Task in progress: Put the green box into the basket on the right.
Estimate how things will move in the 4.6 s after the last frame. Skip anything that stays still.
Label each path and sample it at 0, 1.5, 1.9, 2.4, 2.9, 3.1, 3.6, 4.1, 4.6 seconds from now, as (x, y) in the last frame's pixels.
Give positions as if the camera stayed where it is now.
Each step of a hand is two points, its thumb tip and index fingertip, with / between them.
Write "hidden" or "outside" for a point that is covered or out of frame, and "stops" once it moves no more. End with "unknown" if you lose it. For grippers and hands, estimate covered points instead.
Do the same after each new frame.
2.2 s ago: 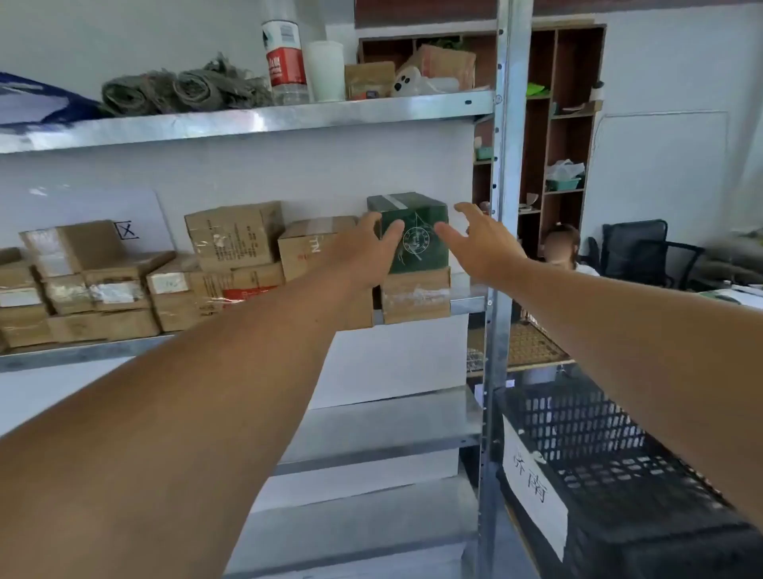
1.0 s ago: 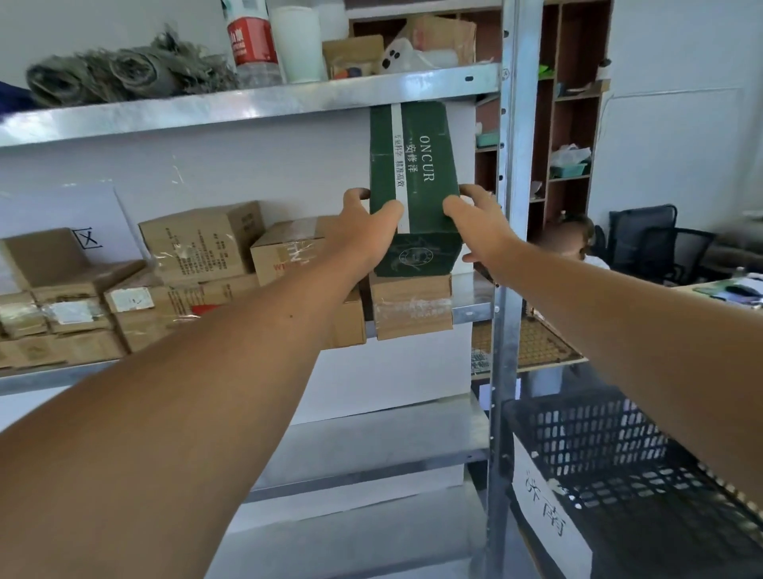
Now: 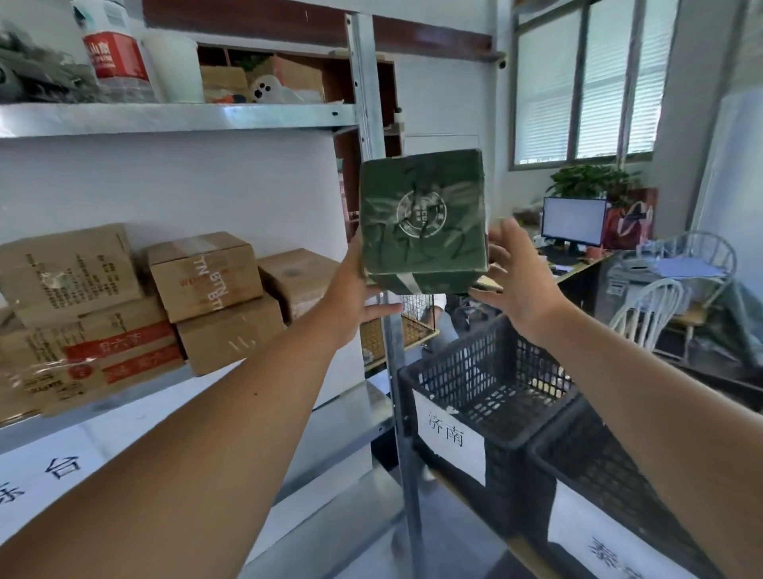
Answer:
green box with green note: (423, 222) (678, 307) (706, 361) (666, 416) (640, 436) (639, 438) (634, 451) stops
left hand: (366, 232)/(391, 244) (648, 334)/(641, 277) (694, 392)/(673, 335) (616, 401)/(640, 382) (594, 402)/(594, 372) (594, 401)/(592, 372) (597, 396)/(588, 370) (592, 316)/(575, 291) (432, 288)/(398, 258)
right hand: (493, 227)/(468, 238) (719, 342)/(729, 295) (683, 371)/(760, 361) (627, 405)/(708, 410) (600, 421)/(665, 425) (601, 424)/(665, 426) (639, 398)/(703, 392) (613, 322)/(649, 285) (465, 303)/(470, 248)

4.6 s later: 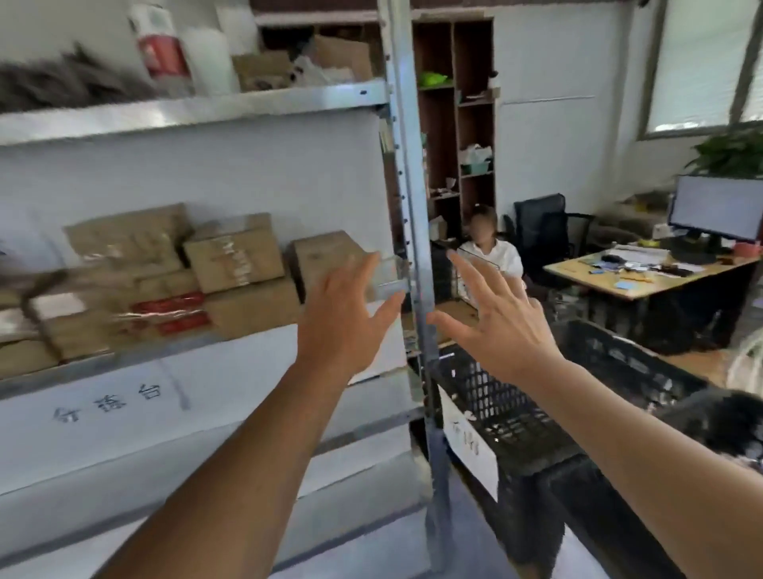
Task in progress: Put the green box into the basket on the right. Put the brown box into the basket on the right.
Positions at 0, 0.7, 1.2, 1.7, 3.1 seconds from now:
flat brown box with pink note and printed barcode: (334, 260) (334, 260) (334, 260) (329, 264) (575, 301)
left hand: (401, 288)/(377, 251) (288, 287)/(270, 260) (316, 240)/(306, 249) (308, 255)/(299, 239) (535, 299)/(524, 248)
right hand: (431, 308)/(454, 246) (293, 296)/(314, 246) (335, 235)/(356, 224) (344, 252)/(349, 261) (595, 322)/(642, 265)

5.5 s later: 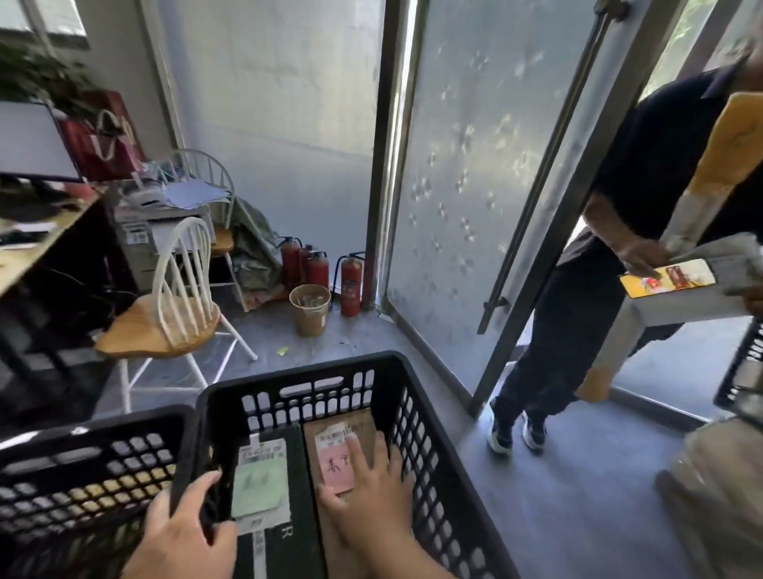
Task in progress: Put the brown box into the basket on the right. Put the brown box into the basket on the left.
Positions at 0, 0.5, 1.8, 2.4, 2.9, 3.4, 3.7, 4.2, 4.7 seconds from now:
flat brown box with pink note and printed barcode: (349, 478) (352, 502) stops
right hand: (319, 483)/(353, 429) (322, 533)/(348, 444) unknown

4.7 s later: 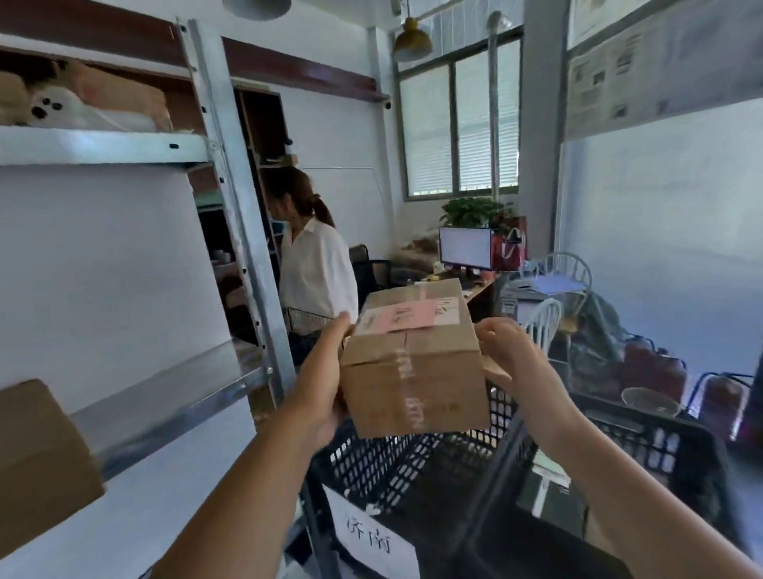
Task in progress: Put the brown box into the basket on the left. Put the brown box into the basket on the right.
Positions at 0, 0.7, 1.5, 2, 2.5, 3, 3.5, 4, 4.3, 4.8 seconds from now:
small brown box with BTN tape: (414, 358) (566, 353) (453, 360) (456, 408) (474, 446) (475, 445) (470, 449) stops
left hand: (354, 316)/(383, 330) (519, 368)/(514, 318) (440, 377)/(438, 345) (395, 388)/(399, 372) (390, 397)/(390, 395) (390, 393)/(390, 395) (389, 381)/(386, 371) (410, 386)/(408, 368) (360, 424)/(350, 398) outside
right hand: (487, 328)/(464, 329) (581, 358)/(608, 318) (434, 360)/(486, 345) (431, 404)/(474, 389) (443, 436)/(486, 428) (448, 436)/(483, 424) (433, 397)/(462, 382) (443, 384)/(460, 351) (385, 415)/(389, 372) outside

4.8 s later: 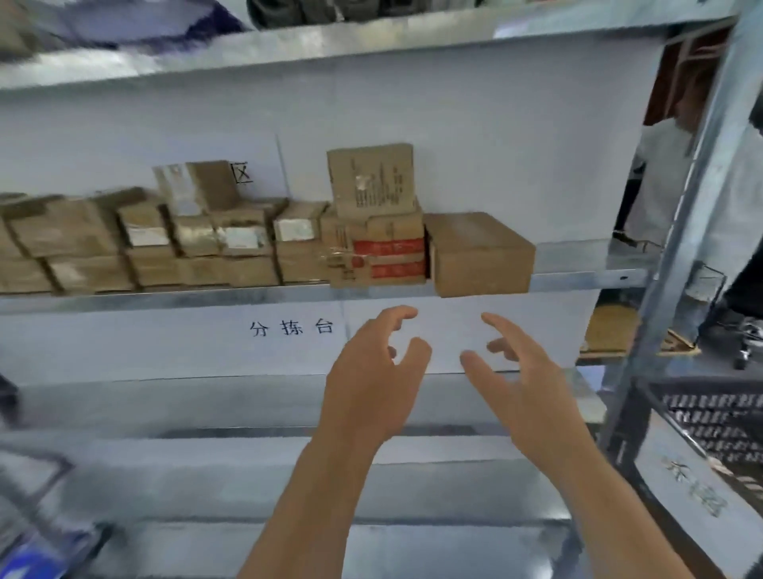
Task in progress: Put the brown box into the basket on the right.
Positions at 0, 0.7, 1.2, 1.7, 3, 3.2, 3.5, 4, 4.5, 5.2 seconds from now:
plain brown taped box with pink note: (479, 253) (479, 253) (480, 254) (544, 228) outside outside outside outside outside outside
left hand: (418, 334)/(420, 304) (439, 244)/(445, 246) (458, 235)/(450, 225) (474, 288)/(473, 214) outside outside outside outside outside outside
right hand: (466, 350)/(482, 308) (536, 237)/(541, 225) (527, 240)/(520, 256) (595, 297)/(618, 225) outside outside outside outside outside outside

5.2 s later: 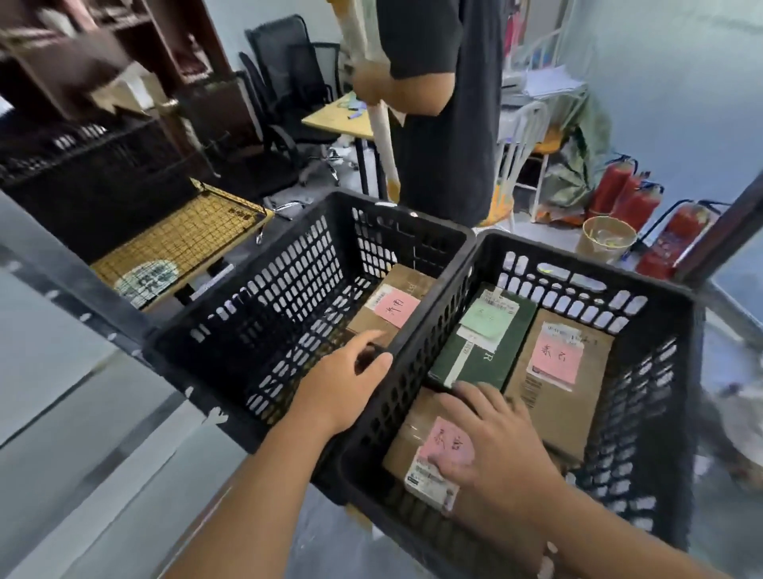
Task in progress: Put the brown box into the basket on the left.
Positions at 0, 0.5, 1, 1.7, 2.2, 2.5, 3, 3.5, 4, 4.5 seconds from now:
brown printed box with blue note: hidden hidden hidden hidden hidden hidden hidden outside outside (296, 466)
left hand: (389, 349)/(384, 327) outside unknown
right hand: (428, 453)/(433, 395) outside unknown

